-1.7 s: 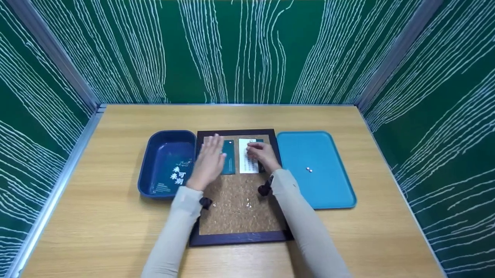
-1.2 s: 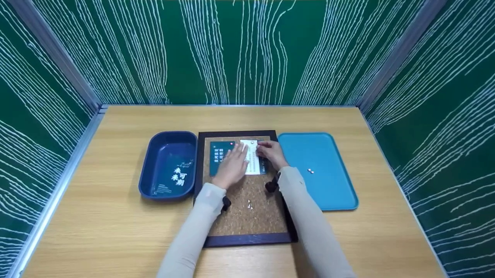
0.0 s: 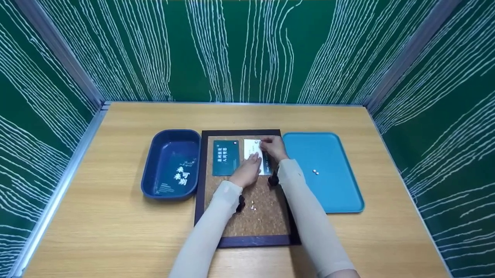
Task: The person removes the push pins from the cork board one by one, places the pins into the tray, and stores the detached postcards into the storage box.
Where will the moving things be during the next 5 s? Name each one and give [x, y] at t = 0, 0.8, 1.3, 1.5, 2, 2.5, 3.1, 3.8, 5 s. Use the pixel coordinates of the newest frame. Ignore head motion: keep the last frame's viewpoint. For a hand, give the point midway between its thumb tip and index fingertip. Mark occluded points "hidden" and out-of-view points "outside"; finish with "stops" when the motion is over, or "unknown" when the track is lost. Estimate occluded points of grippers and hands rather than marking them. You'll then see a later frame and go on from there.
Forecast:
small metal push pin: [257, 142] [257, 142] [257, 142] [256, 142] [256, 142] [256, 142] [257, 142] [265, 139] [289, 144]
right hand: [270, 140] [267, 141] [267, 141] [267, 142] [268, 142] [269, 142] [268, 142] [276, 138] [300, 143]

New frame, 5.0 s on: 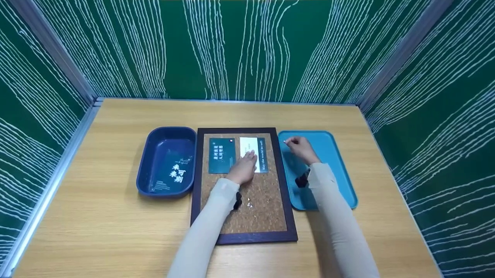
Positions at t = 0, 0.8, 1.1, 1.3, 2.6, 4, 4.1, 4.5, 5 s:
small metal push pin: [285, 141] [300, 149] [303, 152] [305, 153] [308, 163] stops
right hand: [295, 141] [311, 149] [316, 152] [317, 153] [322, 156] [308, 142] [306, 141] [294, 139] [283, 141]

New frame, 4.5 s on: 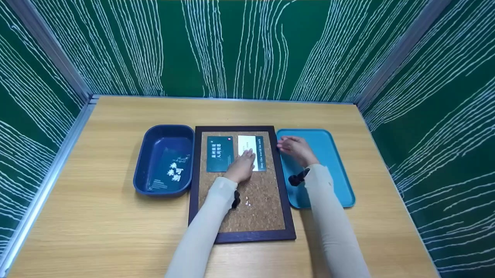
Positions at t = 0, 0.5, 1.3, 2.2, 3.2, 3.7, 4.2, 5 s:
right hand: [292, 137] [282, 140] [280, 140] [278, 141] [274, 142] [272, 145] stops

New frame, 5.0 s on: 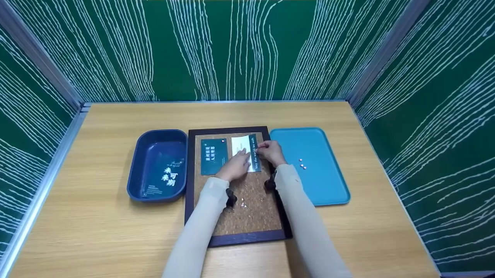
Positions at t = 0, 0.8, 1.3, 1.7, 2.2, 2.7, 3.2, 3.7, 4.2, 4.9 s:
left hand: [260, 155] [236, 128] [210, 122] [190, 122] [168, 129] [150, 138] [142, 142] [142, 151] [142, 154] [143, 156]

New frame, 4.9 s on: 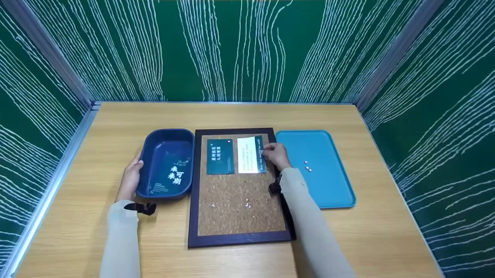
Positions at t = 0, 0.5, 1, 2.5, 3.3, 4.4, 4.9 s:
white and teal postcard: [251, 154] [251, 155] [252, 154] [232, 145] [204, 148] [174, 159] [169, 163]
right hand: [272, 149] [272, 149] [273, 148] [254, 140] [228, 141] [198, 151] [193, 154]

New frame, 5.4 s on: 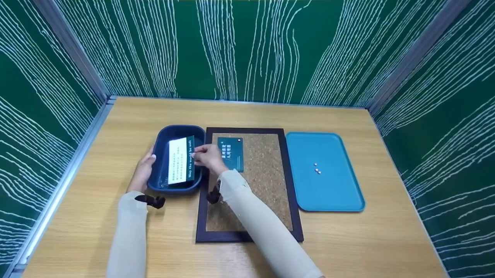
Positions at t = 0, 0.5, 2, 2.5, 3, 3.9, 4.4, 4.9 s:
left hand: [164, 148] [164, 148] [164, 148] [164, 148] [165, 142] [217, 142] [239, 144] [246, 148]
right hand: [202, 152] [201, 153] [207, 155] [217, 153] [229, 150] [251, 147] [256, 146] [258, 145]

